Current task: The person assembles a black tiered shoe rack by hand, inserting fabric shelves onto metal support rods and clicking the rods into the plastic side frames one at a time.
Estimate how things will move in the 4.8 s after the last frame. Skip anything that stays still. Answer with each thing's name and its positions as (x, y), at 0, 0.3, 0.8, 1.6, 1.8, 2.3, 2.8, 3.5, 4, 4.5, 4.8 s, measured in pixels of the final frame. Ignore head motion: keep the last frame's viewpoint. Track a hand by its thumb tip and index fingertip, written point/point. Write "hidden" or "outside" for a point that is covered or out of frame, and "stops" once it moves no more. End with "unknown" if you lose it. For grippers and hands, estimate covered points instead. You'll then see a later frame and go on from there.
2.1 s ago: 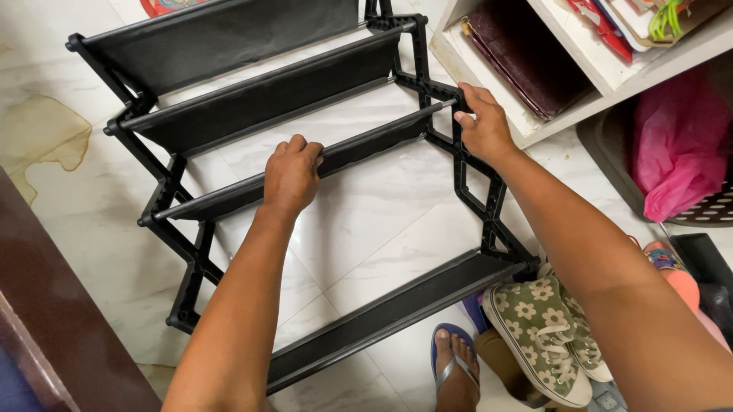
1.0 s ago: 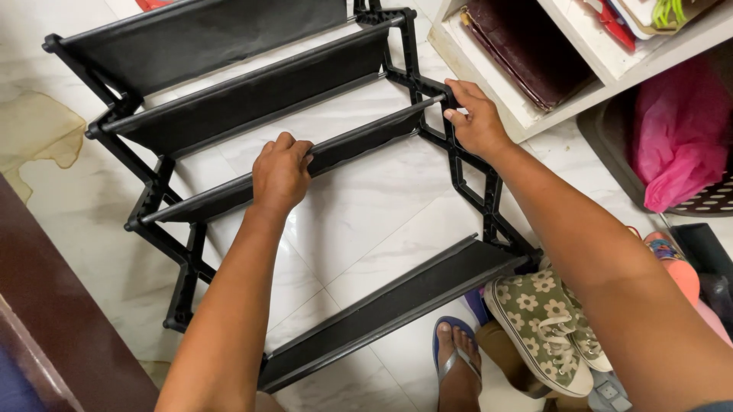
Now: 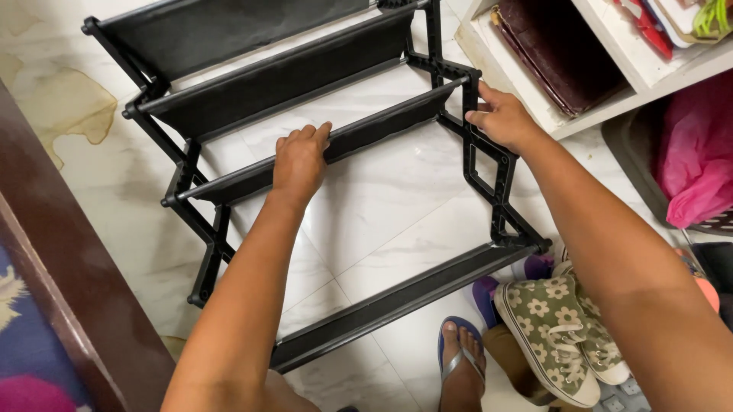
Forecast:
black tiered shoe rack: (326, 149) (313, 159) (323, 167) (321, 157) (322, 155) (318, 152) (319, 154) (315, 158) (311, 160) stops
left hand: (321, 144)/(329, 124) (406, 190)/(401, 164) (456, 292)/(448, 285) (460, 273)/(454, 263) (460, 271)/(454, 264) (460, 268)/(460, 257) (456, 271)/(458, 257) (469, 249)/(465, 250) (474, 251)/(461, 254) stops
right hand: (469, 117)/(477, 80) (492, 123)/(499, 95) (531, 211)/(510, 225) (507, 229)/(504, 238) (507, 232)/(507, 237) (513, 232)/(511, 236) (512, 224)/(509, 236) (513, 230)/(514, 232) (509, 228)/(509, 231) (509, 231)/(508, 231) (512, 234)/(509, 235)

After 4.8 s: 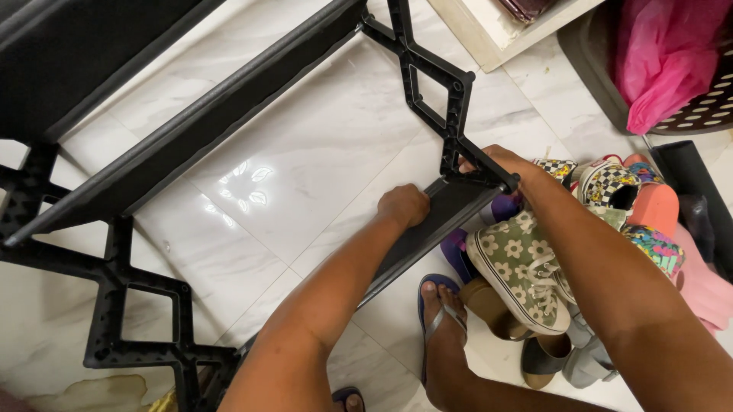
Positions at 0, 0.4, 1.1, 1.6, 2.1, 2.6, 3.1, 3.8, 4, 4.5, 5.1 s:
black tiered shoe rack: (218, 132) (219, 132) (216, 131) (257, 105) stops
black fabric shelf with metal rods: (699, 189) (699, 189) (699, 189) (699, 189) outside (729, 251) (714, 245) outside (710, 189) (458, 169) (419, 155)
left hand: (423, 197)/(416, 205) (423, 199)/(416, 204) (365, 177)/(360, 175) (511, 163)/(510, 158) (678, 217)/(672, 216) (664, 210)/(653, 205) (700, 209)/(692, 206) (712, 260)/(693, 234) (724, 215)/(668, 136) (491, 192)/(480, 134) (350, 148)/(348, 133)
right hand: (462, 169)/(459, 169) (456, 165)/(459, 172) (476, 154)/(466, 161) (598, 173)/(589, 155) (724, 261)/(728, 246) (724, 260)/(728, 254) (708, 262)/(730, 243) outside (727, 220)/outside (526, 212)/(533, 173) (455, 195)/(471, 167)

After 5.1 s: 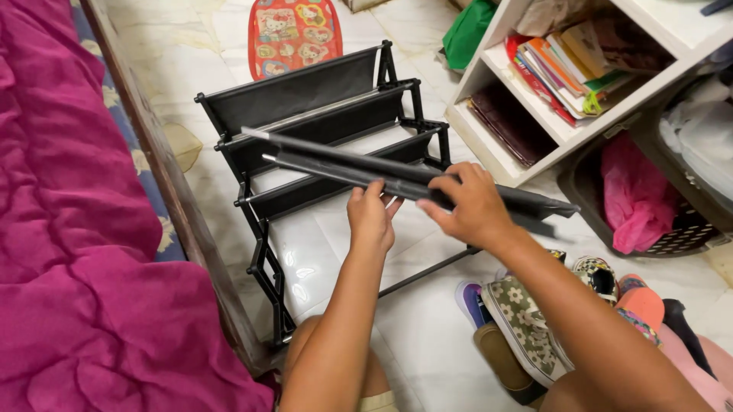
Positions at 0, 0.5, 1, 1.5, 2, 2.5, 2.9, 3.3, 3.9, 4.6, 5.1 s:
black tiered shoe rack: (332, 189) (332, 189) (332, 189) (332, 189) (332, 189) (332, 189) (332, 189) (352, 174) (347, 179) (352, 180) (353, 184)
black fabric shelf with metal rods: (412, 183) (384, 144) (411, 174) (389, 217) (393, 244) (392, 244) (385, 245) (384, 244) (393, 237) (395, 237) (400, 243)
left hand: (378, 177)/(381, 174) (358, 184)/(355, 177) (375, 183)/(377, 187) (361, 223)/(366, 228) (351, 275)/(347, 279) (316, 286)/(309, 293) (289, 290)/(294, 291) (294, 279)/(290, 291) (297, 268)/(285, 284) (295, 271)/(289, 283) (296, 279)/(293, 289)
right hand: (427, 202)/(433, 185) (457, 131)/(455, 115) (446, 146)/(441, 131) (410, 201)/(399, 196) (400, 216)/(393, 215) (400, 222)/(393, 220) (383, 226)/(381, 223) (376, 230)/(372, 227) (364, 233)/(363, 232) (346, 243)/(345, 243) (357, 254)/(343, 255)

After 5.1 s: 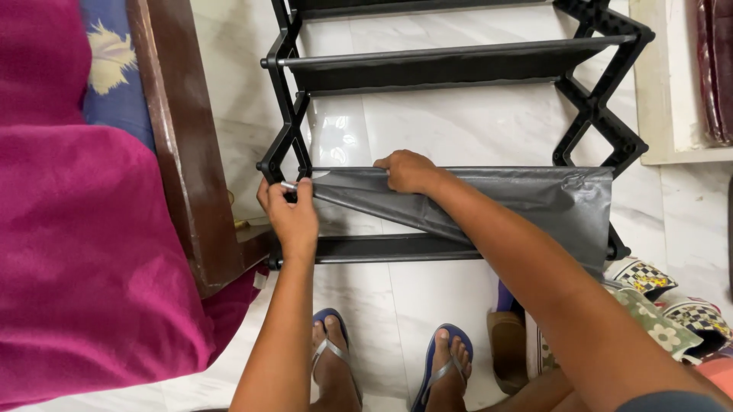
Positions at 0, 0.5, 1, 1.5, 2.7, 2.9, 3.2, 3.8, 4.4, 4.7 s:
black fabric shelf with metal rods: (464, 206) (461, 208) (453, 204) (459, 194) (462, 183) (467, 178) (466, 187) (473, 174) stops
left hand: (306, 180)/(298, 189) (304, 184)/(298, 191) (293, 177)/(296, 194) (280, 170)/(291, 173) (248, 149)/(261, 142) (261, 158)/(264, 147) (271, 158)/(273, 149) (272, 161)/(276, 155) stops
right hand: (394, 177)/(376, 167) (388, 174)/(373, 168) (382, 169)/(370, 165) (383, 171)/(372, 166) (365, 216)/(362, 210) (370, 205)/(344, 189) (356, 180)/(341, 167) (335, 173)/(330, 162) (346, 167)/(321, 156) (350, 171)/(318, 157)

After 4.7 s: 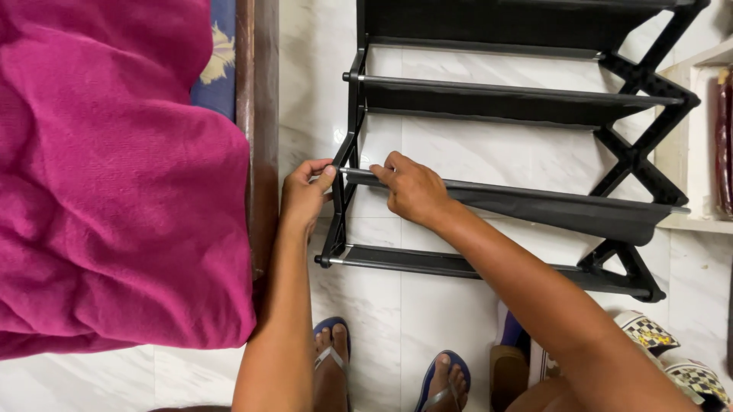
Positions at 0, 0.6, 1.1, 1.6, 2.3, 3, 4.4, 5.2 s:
black tiered shoe rack: (495, 109) (500, 111) (500, 111) (487, 112) (468, 100) (456, 113) stops
black fabric shelf with metal rods: (515, 204) (501, 191) (475, 184) (465, 190) (448, 194) (437, 198) stops
left hand: (332, 168)/(334, 164) (370, 174)/(376, 166) (465, 179)/(466, 175) (453, 196)/(449, 182) (567, 212)/(554, 211) (545, 203)/(553, 198) (547, 205)/(563, 193) (546, 204)/(561, 193)
right hand: (398, 185)/(370, 169) (463, 189)/(447, 173) (540, 188)/(540, 170) (644, 198)/(629, 195) (593, 230)/(598, 212) (589, 253)/(595, 220) (593, 251)/(591, 211) (591, 250)/(589, 211)

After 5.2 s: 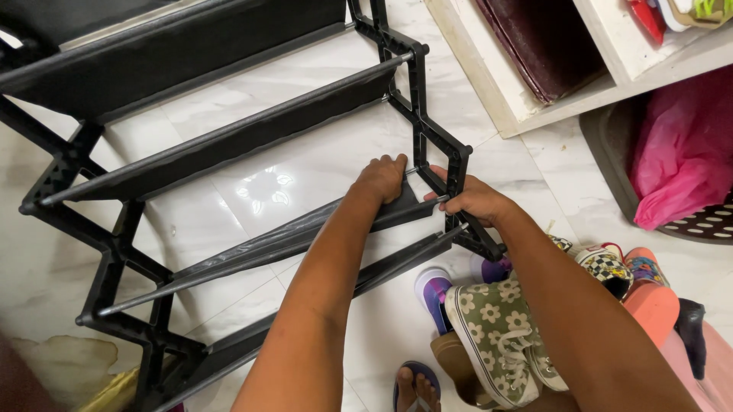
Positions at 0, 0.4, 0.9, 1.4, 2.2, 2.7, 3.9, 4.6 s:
black tiered shoe rack: (246, 149) (242, 147) (245, 150) (240, 145) (234, 147) (236, 150) (230, 162) (238, 159)
black fabric shelf with metal rods: (286, 240) (287, 243) (290, 240) (279, 232) (271, 225) stops
left hand: (393, 184)/(402, 164) (401, 175)/(405, 161) (416, 201)/(405, 202) (400, 179)/(390, 185) (391, 166)/(380, 172) (391, 166)/(382, 173) (410, 267)/(412, 259) (423, 277)/(423, 272)
right hand: (448, 212)/(432, 170) (442, 213)/(427, 171) (440, 212)/(431, 166) (443, 198)/(452, 128) (438, 170)/(434, 121) (436, 174)/(431, 122) (465, 218)/(453, 217) (467, 211)/(459, 213)

